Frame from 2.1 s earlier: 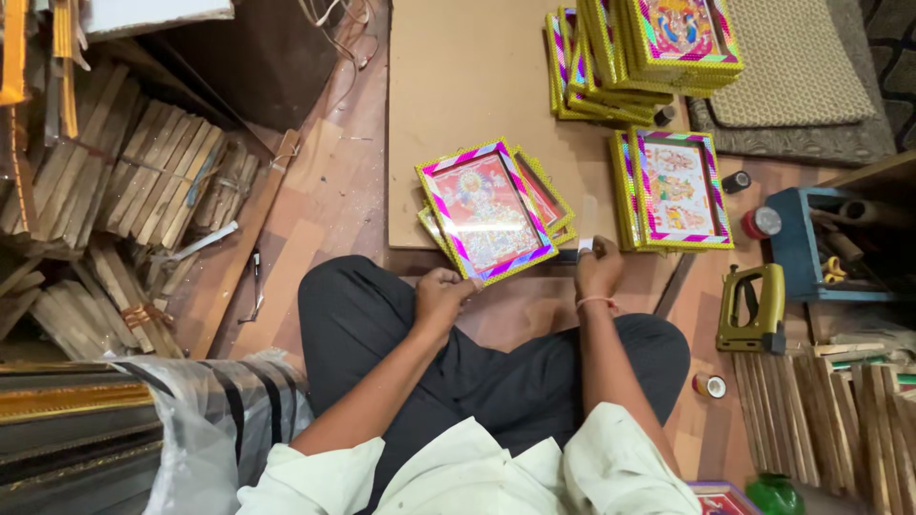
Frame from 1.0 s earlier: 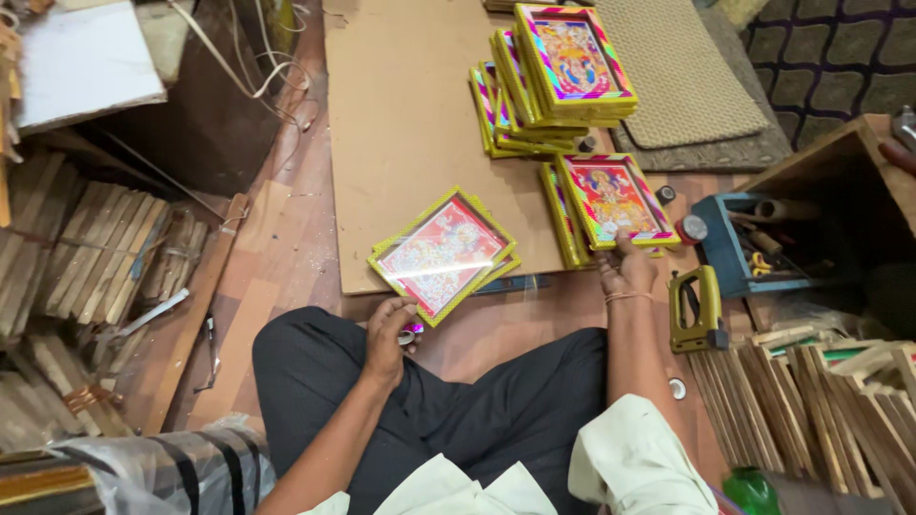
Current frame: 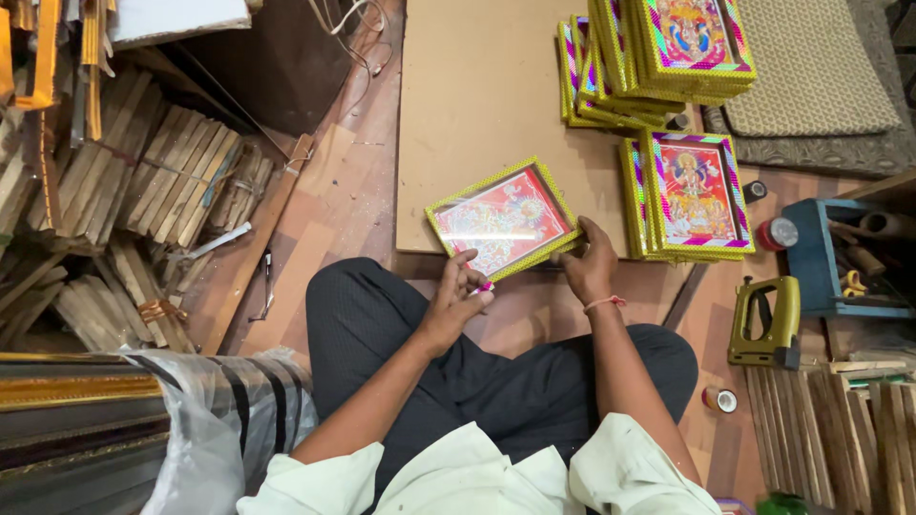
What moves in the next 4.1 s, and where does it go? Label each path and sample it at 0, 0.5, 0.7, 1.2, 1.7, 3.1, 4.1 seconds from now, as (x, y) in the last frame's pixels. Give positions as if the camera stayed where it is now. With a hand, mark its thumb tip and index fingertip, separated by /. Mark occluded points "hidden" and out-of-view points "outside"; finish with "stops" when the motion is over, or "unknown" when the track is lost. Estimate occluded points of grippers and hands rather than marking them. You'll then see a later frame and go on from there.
small roll of shiny pink tape: (481, 290) (484, 296) (485, 299) (484, 294) (460, 278) (459, 275) (463, 270)
left hand: (487, 298)/(474, 255) (502, 314)/(486, 255) (503, 316)/(493, 255) (506, 305)/(491, 303) (485, 275)/(463, 287) (486, 272)/(463, 286) (484, 270)/(470, 264)
right hand: (556, 255)/(582, 217) (510, 298)/(502, 288) (510, 293)/(502, 289) (514, 284)/(512, 282) (585, 227)/(585, 228) (580, 220)/(596, 210) (590, 212)/(591, 213)

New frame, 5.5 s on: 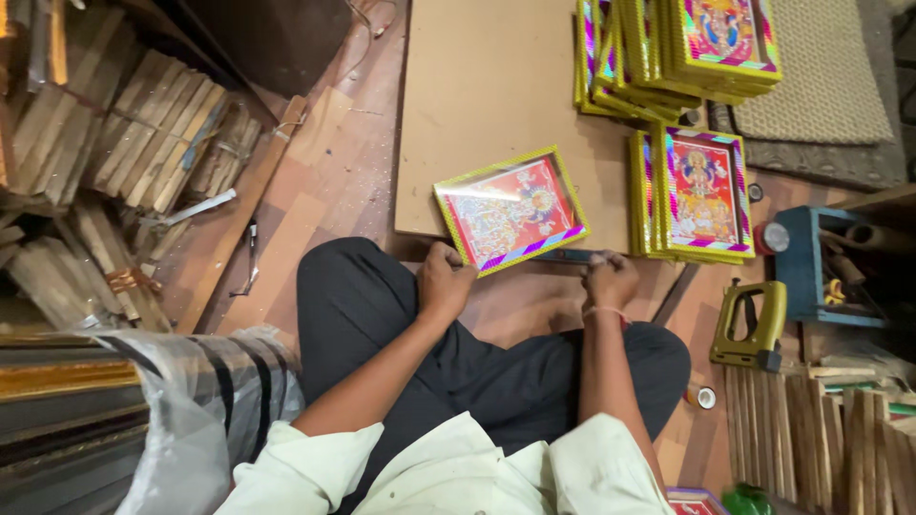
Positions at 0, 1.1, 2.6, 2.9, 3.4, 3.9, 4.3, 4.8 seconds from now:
small roll of shiny pink tape: (454, 263) hidden (468, 282) (481, 298) (480, 300) (478, 291) (460, 279) (460, 275)
small metal cutting blade: (595, 260) (495, 285) (611, 261) (611, 261) (611, 261) (611, 261) hidden hidden
left hand: (471, 265)/(454, 261) (474, 268)/(468, 261) (485, 287)/(472, 274) (495, 309)/(481, 249) (499, 314)/(488, 256) (501, 296)/(478, 300) (486, 278)/(461, 289) (481, 277)/(466, 270)
right hand: (595, 251)/(598, 248) (488, 285)/(491, 258) (560, 251)/(569, 236) (549, 276)/(551, 263) (505, 295)/(499, 295) (522, 284)/(523, 280) (563, 255)/(564, 254) (560, 255)/(562, 252)

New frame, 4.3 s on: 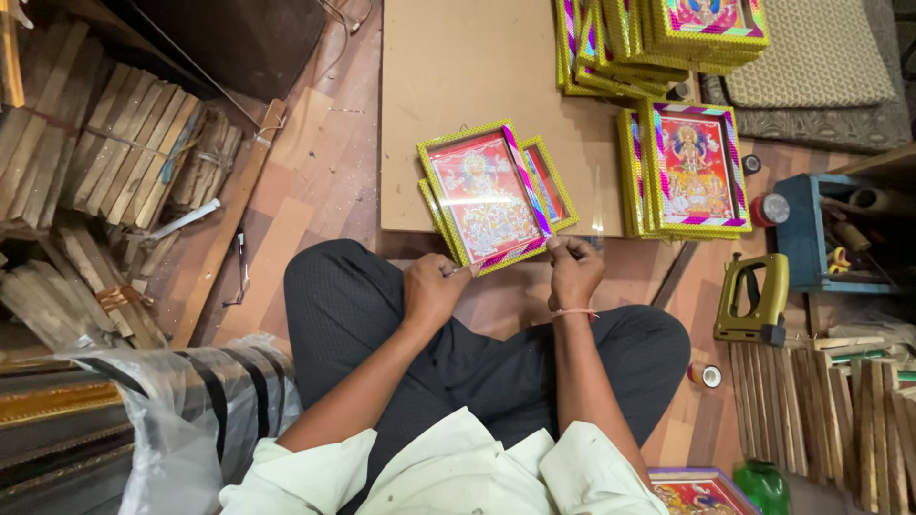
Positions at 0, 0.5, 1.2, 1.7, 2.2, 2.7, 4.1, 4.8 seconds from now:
small metal cutting blade: hidden hidden hidden hidden hidden hidden (471, 284) (574, 252)
left hand: (475, 269)/(451, 281) (470, 267)/(455, 261) (469, 267)/(457, 263) (468, 265)/(453, 266) (463, 268)/(449, 269) (463, 264)/(451, 265) (448, 261)/(448, 259) (417, 131)/(379, 121)
right hand: (552, 240)/(553, 240) (548, 240)/(551, 238) (546, 238)/(551, 230) (548, 233)/(550, 230) (547, 236)/(551, 233) (474, 266)/(485, 266) (468, 282)/(468, 254) (556, 249)/(566, 250)

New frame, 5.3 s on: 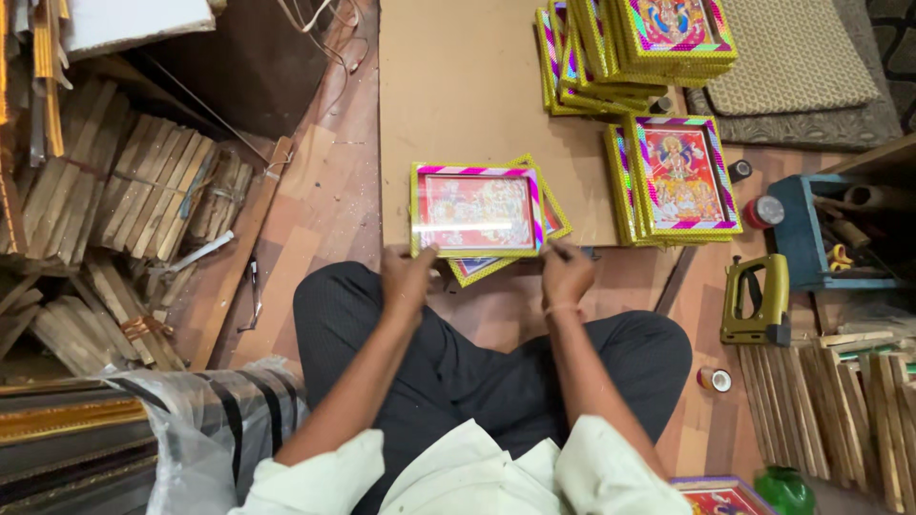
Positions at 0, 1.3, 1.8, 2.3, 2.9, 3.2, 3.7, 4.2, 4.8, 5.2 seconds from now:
small roll of shiny pink tape: hidden (456, 294) (434, 267) (437, 265) (438, 265) (438, 266) (438, 267) (440, 268) hidden hidden
left hand: (433, 249)/(426, 253) (479, 295)/(467, 294) (459, 261)/(440, 276) (457, 260)/(440, 258) stops
right hand: (547, 245)/(553, 237) (489, 284)/(487, 284) (564, 221)/(563, 222) (563, 215)/(564, 217) (562, 214)/(563, 216) (560, 215)/(573, 207) (564, 215)/(567, 210) (564, 213)/(567, 210) (462, 265)/(522, 238) (585, 241)/(599, 240)

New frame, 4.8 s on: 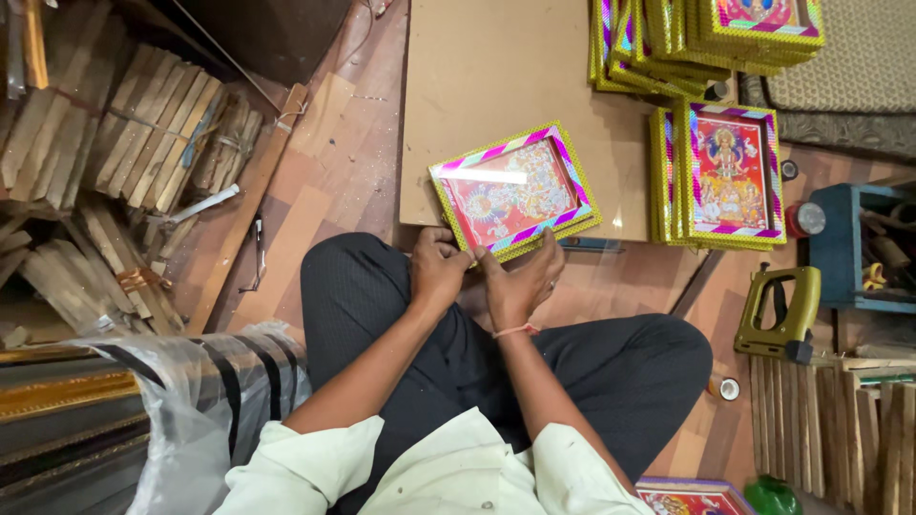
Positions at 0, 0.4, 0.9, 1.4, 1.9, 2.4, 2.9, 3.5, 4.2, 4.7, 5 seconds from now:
yellow picture frame with deity print: (512, 192) (513, 193) (510, 197) (514, 198) (512, 197) (516, 202) (503, 207) stops
small roll of shiny pink tape: hidden hidden hidden hidden (453, 263) (441, 200) (472, 312) (475, 310) (478, 306) (462, 278) (461, 277)
small metal cutting blade: (613, 246) (606, 247) (502, 279) (491, 278) (561, 228) (616, 252) stops
left hand: (473, 251)/(452, 236) (472, 251)/(453, 235) (469, 253)/(452, 235) (472, 256)/(463, 243) (451, 242)/(452, 234) (455, 201)/(433, 197) (479, 286)/(474, 282) (499, 325)/(477, 255) (499, 311)/(484, 287) (485, 277)/(462, 283) (484, 275)/(465, 281)
right hand: (476, 253)/(544, 231) (608, 237)/(623, 237) (498, 277)/(507, 247) (490, 276)/(492, 248) (557, 262)/(571, 238) (553, 258)/(558, 248) (565, 243)/(566, 237) (504, 305)/(496, 294) (503, 307)/(497, 302) (572, 248)/(574, 249) (569, 247)/(567, 247)

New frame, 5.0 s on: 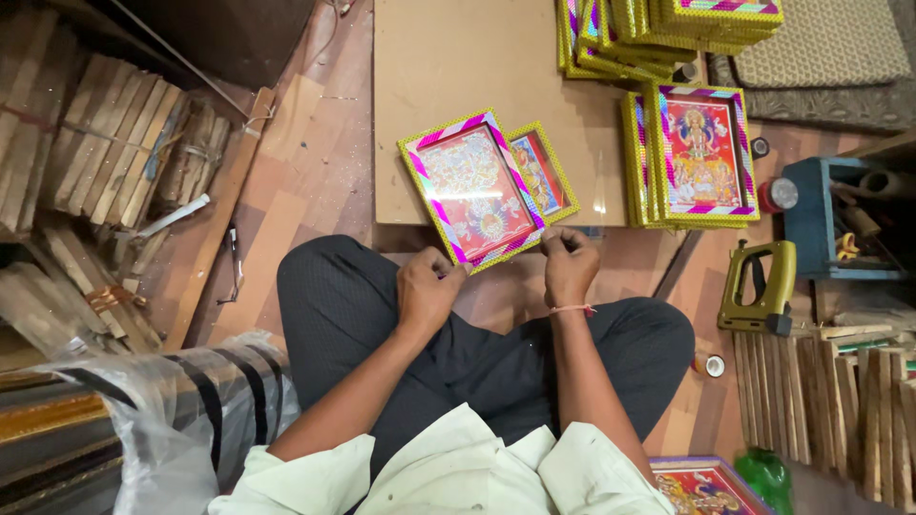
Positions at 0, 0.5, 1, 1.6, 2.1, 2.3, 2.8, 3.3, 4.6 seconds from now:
small metal cutting blade: (596, 235) (596, 235) (596, 235) (596, 235) (596, 235) (596, 235) (596, 235) (596, 235) (483, 279)
left hand: (465, 267)/(445, 274) (468, 265)/(451, 261) (466, 267)/(450, 262) (467, 267)/(449, 262) (464, 264)/(450, 261) (464, 264)/(452, 260) (461, 265)/(439, 254) (465, 260)/(443, 249) (464, 261)/(450, 244)
right hand: (549, 233)/(547, 233) (550, 232)/(552, 232) (548, 233)/(550, 232) (541, 233)/(549, 224) (547, 226)/(548, 224) (547, 225)/(548, 223) (545, 226)/(552, 224) (474, 256)/(493, 256) (477, 276)/(482, 251)

